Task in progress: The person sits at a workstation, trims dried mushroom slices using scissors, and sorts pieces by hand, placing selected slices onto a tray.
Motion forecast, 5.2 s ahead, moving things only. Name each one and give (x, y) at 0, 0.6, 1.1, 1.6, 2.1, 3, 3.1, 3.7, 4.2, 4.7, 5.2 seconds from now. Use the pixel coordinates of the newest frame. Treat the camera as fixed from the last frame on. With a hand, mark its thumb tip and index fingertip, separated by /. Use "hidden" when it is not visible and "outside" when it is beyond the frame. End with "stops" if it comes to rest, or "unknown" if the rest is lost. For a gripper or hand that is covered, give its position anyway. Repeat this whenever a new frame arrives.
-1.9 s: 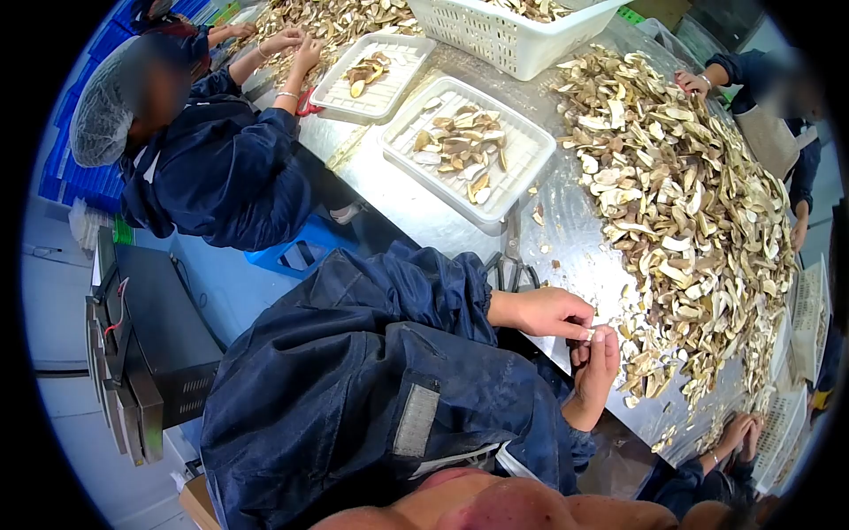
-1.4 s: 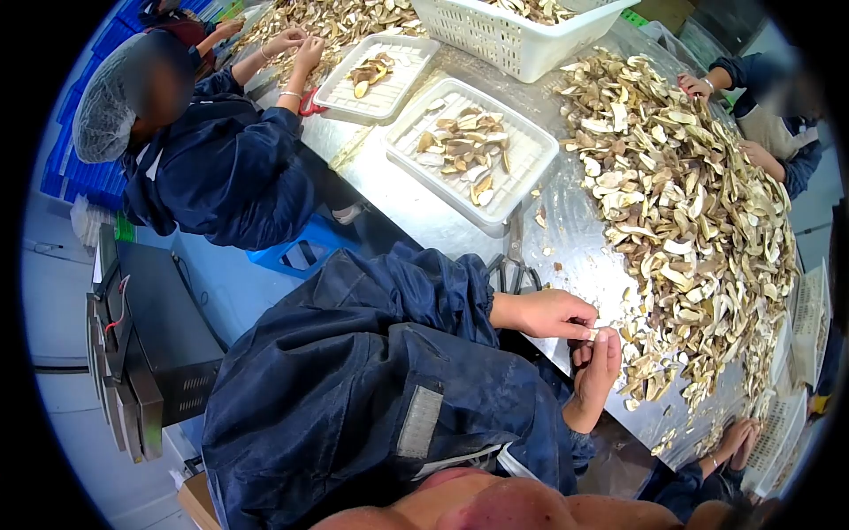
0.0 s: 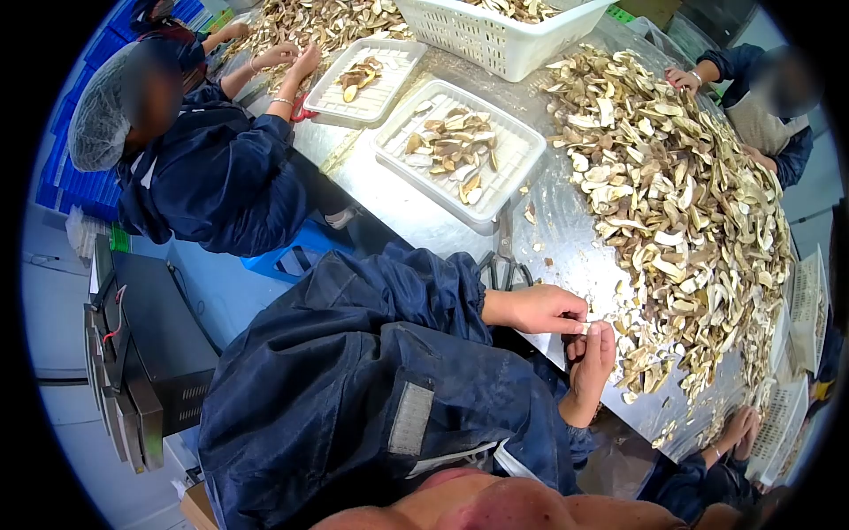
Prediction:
left hand: (580, 332)/(573, 326) (580, 332)/(573, 326) (580, 331)/(573, 326) (580, 332)/(575, 326) (581, 332)/(580, 329) (615, 268)/(614, 280) (610, 258)/(614, 268) (606, 263)/(611, 275) (606, 265)/(601, 273) (605, 267)/(609, 273) (607, 267)/(613, 278)
right hand: (597, 325)/(590, 329) (597, 325)/(589, 330) (596, 325)/(589, 329) (597, 324)/(589, 330) (597, 328)/(589, 331) (647, 317)/(657, 316) (651, 312)/(663, 314) (635, 324)/(643, 326) (617, 330)/(627, 326) (636, 308)/(647, 317) (622, 311)/(629, 306)

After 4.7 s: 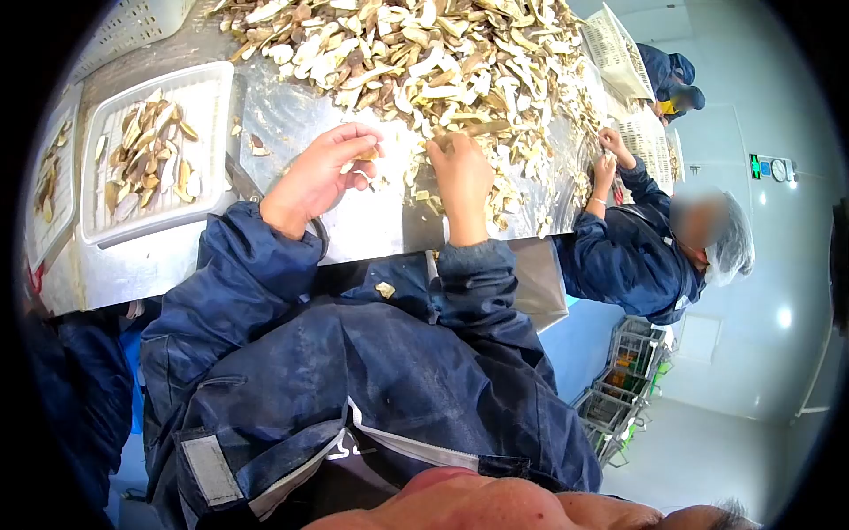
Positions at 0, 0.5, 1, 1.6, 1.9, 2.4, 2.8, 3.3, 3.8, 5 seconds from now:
handful of dried mushroom slices: (361, 159) (361, 165) (355, 168) (362, 174) (360, 181) (352, 158) (349, 156) (355, 161) (350, 160) (348, 154)
left hand: (372, 139)/(381, 140) (375, 137)/(388, 142) (371, 142)/(381, 141) (384, 143)/(395, 150) (386, 149)/(390, 161) (364, 131)/(375, 133) (361, 125)/(372, 128) (366, 125)/(380, 139) (360, 125)/(373, 139) (352, 112)/(376, 129)
right hand: (433, 147)/(450, 147) (422, 165)/(425, 153) (441, 137)/(450, 136) (407, 159)/(419, 147) (402, 167)/(415, 142) (430, 179)/(439, 180) (434, 172)/(443, 163) (423, 146)/(427, 143) (423, 139)/(437, 141) (416, 136)/(420, 128)

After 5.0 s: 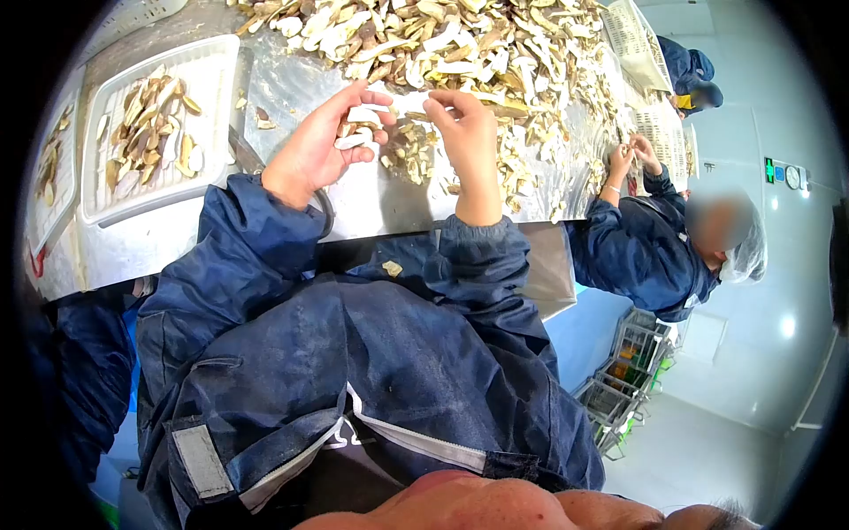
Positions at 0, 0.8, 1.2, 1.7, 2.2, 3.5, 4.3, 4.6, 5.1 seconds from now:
handful of dried mushroom slices: (357, 127) (359, 134) (344, 111) (346, 115) (359, 124) (353, 110) (340, 106) (333, 102) (348, 111)
left hand: (362, 84)/(387, 102) (379, 97)/(390, 104) (345, 83)/(360, 87) (353, 79)/(366, 84) (373, 90)/(380, 100) (332, 62)/(379, 82) (334, 69)/(363, 73) (325, 67)/(348, 65) (348, 73)/(369, 75)
right hand: (429, 111)/(433, 103) (424, 117)/(413, 111) (412, 101)/(417, 98) (408, 98)/(428, 90) (431, 113)/(432, 114) (391, 99)/(407, 99) (393, 78)/(401, 68) (403, 94)/(404, 103) (409, 109)/(407, 98)

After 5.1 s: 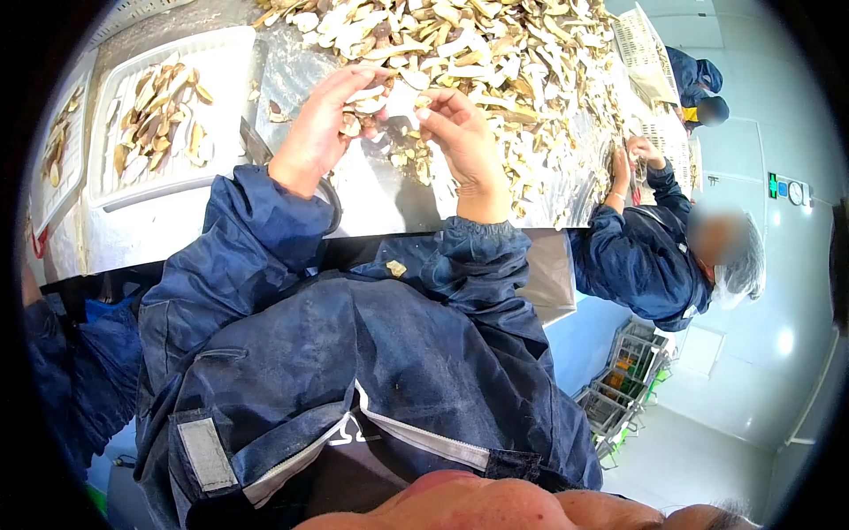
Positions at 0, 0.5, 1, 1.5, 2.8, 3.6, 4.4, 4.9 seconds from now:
handful of dried mushroom slices: (362, 109) (381, 127) (269, 82) (158, 94) hidden hidden hidden hidden
handful of dried mushroom slices: hidden hidden hidden hidden hidden (364, 125) (324, 126) (305, 125)
left hand: (363, 71)/(384, 74) (399, 96)/(404, 104) (272, 40)/(279, 36) (176, 71)/(156, 55) (329, 114)/(341, 125) (377, 121)/(380, 117) (331, 94)/(341, 99) (307, 94)/(320, 92)
right hand: (422, 110)/(421, 99) (416, 109)/(408, 97) (412, 94)/(428, 82) (442, 110)/(432, 118) (409, 113)/(408, 101) (383, 131)/(383, 134) (420, 133)/(424, 127) (382, 103)/(405, 101)

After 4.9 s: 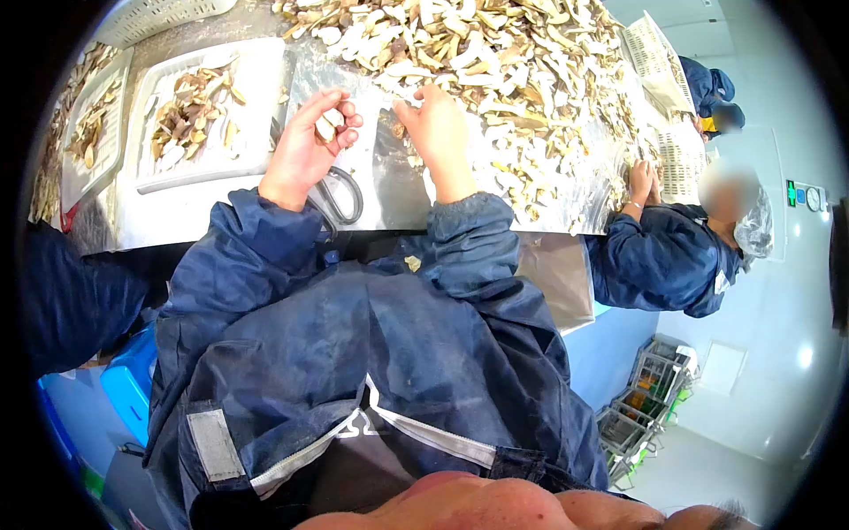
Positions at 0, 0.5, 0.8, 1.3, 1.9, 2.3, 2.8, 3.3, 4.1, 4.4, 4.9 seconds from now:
handful of dried mushroom slices: (329, 125) (336, 124) (331, 127) (334, 128) (338, 137) (342, 140) (338, 138) (332, 128) (342, 141) (345, 140) (331, 128)
left hand: (331, 98)/(343, 97) (332, 89)/(360, 90) (329, 94)/(354, 92) (347, 99)/(352, 95) (357, 106)/(356, 107) (364, 112)/(361, 111) (356, 107)/(358, 105) (335, 95)/(348, 96) (366, 114)/(365, 115) (368, 115)/(368, 116) (346, 102)/(353, 88)
right hand: (399, 108)/(420, 107) (385, 102)/(397, 106) (407, 78)/(414, 71) (391, 96)/(392, 93) (390, 115)/(390, 115) (372, 118)/(374, 123) (381, 114)/(377, 121) (392, 81)/(388, 70) (382, 113)/(382, 116) (378, 116)/(379, 122) (432, 118)/(437, 104)

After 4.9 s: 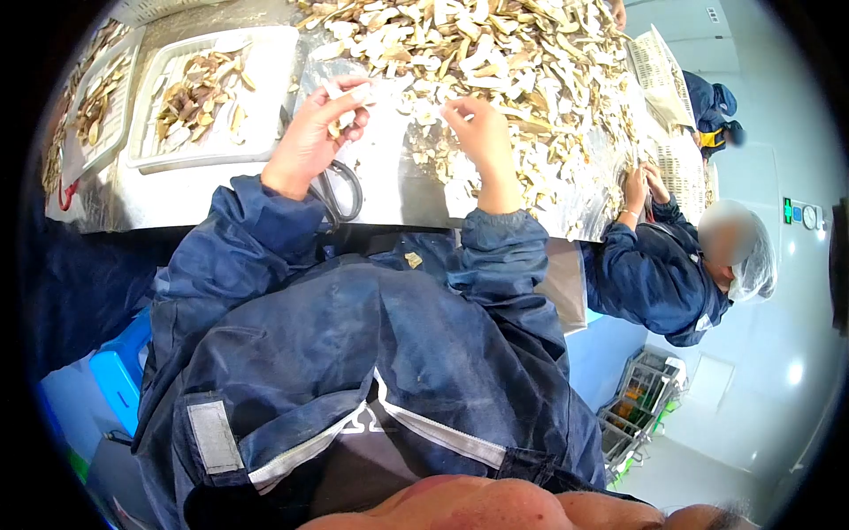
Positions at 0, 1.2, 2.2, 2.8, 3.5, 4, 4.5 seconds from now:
small pale mushroom slice: hidden (412, 134) (414, 154) hidden hidden hidden hidden
handful of dried mushroom slices: hidden hidden hidden hidden (390, 125) (368, 137) (366, 134)
left hand: (358, 93)/(366, 81) (403, 130)/(409, 131) (410, 154)/(412, 162) (392, 124)/(396, 130) (383, 103)/(403, 114) (369, 107)/(390, 117) (361, 104)/(382, 108)
right hand: (440, 116)/(445, 104) (412, 146)/(422, 137) (423, 151)/(420, 151) (455, 113)/(464, 112) (425, 122)/(428, 110) (433, 104)/(441, 103) (396, 130)/(400, 109)

